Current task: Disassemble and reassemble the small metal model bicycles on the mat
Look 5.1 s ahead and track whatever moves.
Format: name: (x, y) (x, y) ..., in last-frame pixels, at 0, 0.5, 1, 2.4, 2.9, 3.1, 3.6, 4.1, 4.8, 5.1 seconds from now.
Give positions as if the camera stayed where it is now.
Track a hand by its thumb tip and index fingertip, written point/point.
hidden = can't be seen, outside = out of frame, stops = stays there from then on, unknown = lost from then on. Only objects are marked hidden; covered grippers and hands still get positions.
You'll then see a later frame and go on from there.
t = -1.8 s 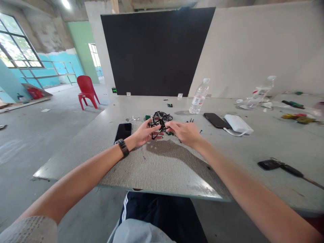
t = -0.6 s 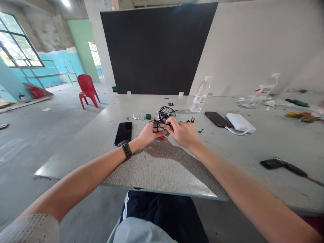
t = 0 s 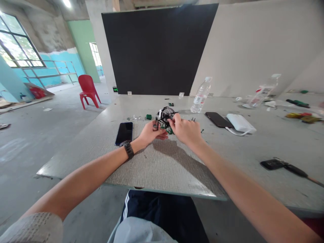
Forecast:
left hand: (167, 130)/(159, 127) (170, 129)/(168, 133) (171, 130)/(168, 138) (170, 129)/(168, 137) (169, 130)/(167, 137) (168, 128)/(167, 136) (170, 129)/(169, 137) stops
right hand: (171, 120)/(175, 122) (173, 118)/(177, 122) (172, 119)/(176, 123) (171, 120)/(173, 120) (172, 122)/(173, 129) (168, 126)/(170, 131) (173, 120)/(173, 122) (168, 124)/(170, 132) (172, 119)/(173, 122) (172, 118)/(175, 123)

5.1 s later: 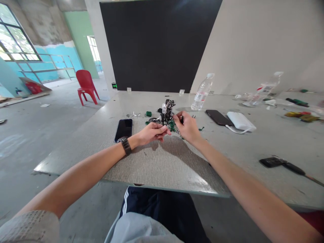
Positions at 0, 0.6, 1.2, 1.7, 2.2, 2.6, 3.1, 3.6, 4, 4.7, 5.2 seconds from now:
black model bicycle frame with rear wheel: (167, 112) (166, 112) (169, 115) (167, 113) (167, 112) (168, 113) (168, 113) (168, 112) (169, 109) (161, 112) (153, 121)
left hand: (170, 126)/(169, 135) (169, 126)/(169, 134) (170, 131)/(171, 141) (169, 126)/(169, 136) (168, 124)/(169, 134) (170, 127)/(169, 136) (170, 127)/(169, 135) (169, 126)/(167, 134) (169, 124)/(167, 132) (164, 119)/(164, 127) (164, 124)/(164, 128)
right hand: (173, 115)/(176, 120) (169, 121)/(171, 121) (174, 114)/(175, 115) (174, 116)/(177, 113) (172, 119)/(173, 119) (173, 120)/(173, 127) (172, 117)/(173, 117) (173, 117)/(173, 123) (178, 115)/(178, 121) (168, 124)/(173, 127) (162, 131)/(169, 134)

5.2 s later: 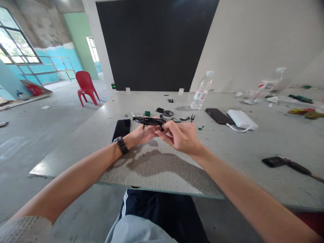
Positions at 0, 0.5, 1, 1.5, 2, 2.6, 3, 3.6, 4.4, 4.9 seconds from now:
black model bicycle frame with rear wheel: (150, 121) (150, 121) (151, 120) (168, 122) (166, 123) (165, 126) (166, 124) (167, 126) (165, 123) (165, 123)
small black screwdriver: hidden hidden hidden (183, 118) (176, 116) (176, 115) hidden hidden hidden hidden
left hand: (162, 123)/(162, 127) (160, 124)/(160, 126) (160, 122)/(163, 124) (163, 125)/(164, 117) (165, 135)/(170, 116) (166, 148)/(172, 127) (168, 144)/(171, 120) (168, 149)/(170, 112) (167, 145)/(166, 110) (169, 145)/(165, 107)
right hand: (159, 131)/(167, 134) (160, 130)/(166, 133) (162, 127)/(167, 130) (176, 114)/(177, 117) (172, 116)/(174, 118) (172, 115)/(174, 118) (173, 115)/(175, 116) (174, 114)/(177, 120) (170, 120)/(175, 129) (170, 118)/(178, 130)

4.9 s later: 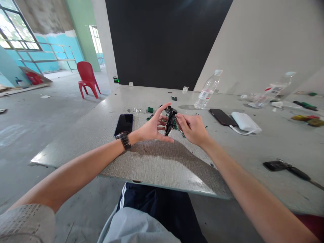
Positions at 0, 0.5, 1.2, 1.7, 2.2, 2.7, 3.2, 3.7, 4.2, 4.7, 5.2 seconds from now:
black model bicycle frame with rear wheel: (170, 120) (172, 123) (170, 122) (168, 119) (173, 116) (169, 117) (160, 112) (160, 113) (160, 114) (163, 115) (164, 115)
small black screwdriver: hidden (183, 121) (179, 123) hidden hidden hidden (195, 110) (195, 123) (192, 125) (191, 124) (177, 125)
left hand: (173, 142)/(171, 104) (173, 143)/(176, 110) (173, 143)/(174, 107) (170, 135)/(170, 110) (166, 128)/(168, 101) (172, 127)/(168, 116) (165, 118)/(161, 116) (163, 117)/(156, 121) (161, 114)/(156, 121) (163, 115)/(162, 115) (164, 115)/(162, 116)
right hand: (177, 115)/(183, 128) (180, 107)/(187, 123) (174, 110)/(180, 125) (175, 112)/(175, 124) (172, 116)/(172, 121) (169, 120)/(167, 118) (188, 108)/(187, 109) (185, 125)/(186, 125) (185, 131)/(186, 128) (183, 128)/(186, 127) (166, 128)/(171, 130)

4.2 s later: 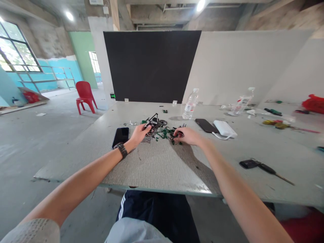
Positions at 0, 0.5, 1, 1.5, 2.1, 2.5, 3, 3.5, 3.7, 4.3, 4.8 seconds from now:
black model bicycle frame with rear wheel: (151, 126) (153, 126) (155, 127) (150, 124) (152, 129) (153, 130) (153, 130) (150, 130) (149, 131) stops
small black screwdriver: (179, 134) (178, 133) (166, 134) (170, 131) (167, 132) hidden hidden hidden (174, 128) (174, 131) (173, 132)
left hand: (152, 126)/(148, 131) (153, 127)/(153, 127) (154, 126)/(153, 127) (150, 125)/(148, 125) (150, 129)/(152, 127) (152, 130)/(153, 127) (151, 130)/(152, 128) (150, 129)/(150, 127) (149, 131)/(150, 130) (151, 133)/(152, 130) (152, 133)/(151, 131)
right hand: (173, 139)/(175, 137) (172, 137)/(175, 136) (156, 138)/(161, 139) (162, 132)/(164, 135) (158, 136)/(158, 127) (154, 139)/(160, 133) (153, 137)/(160, 132) (157, 137)/(163, 127) (163, 131)/(169, 124) (168, 128)/(165, 128) (170, 134)/(168, 134)

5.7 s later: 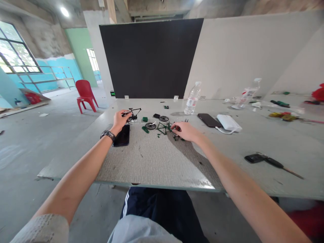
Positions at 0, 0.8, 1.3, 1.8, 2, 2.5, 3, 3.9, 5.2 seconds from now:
small black screwdriver: (177, 128) (180, 123) (191, 127) (192, 128) (189, 128) (182, 129) (183, 128) hidden hidden
left hand: (133, 113)/(131, 112) (135, 118)/(133, 114) (144, 118)/(143, 119) (151, 132)/(152, 132) (150, 132)/(152, 132) (150, 132)/(152, 133) (150, 133)/(151, 133) (150, 133)/(151, 133) (145, 128)/(147, 127)
right hand: (172, 130)/(171, 130) (177, 125)/(174, 124) (185, 129)/(186, 131) (189, 132)/(188, 132) (186, 131)/(185, 130) (175, 131)/(179, 127) (176, 131)/(180, 129) (191, 126)/(190, 126) (181, 124)/(177, 126)

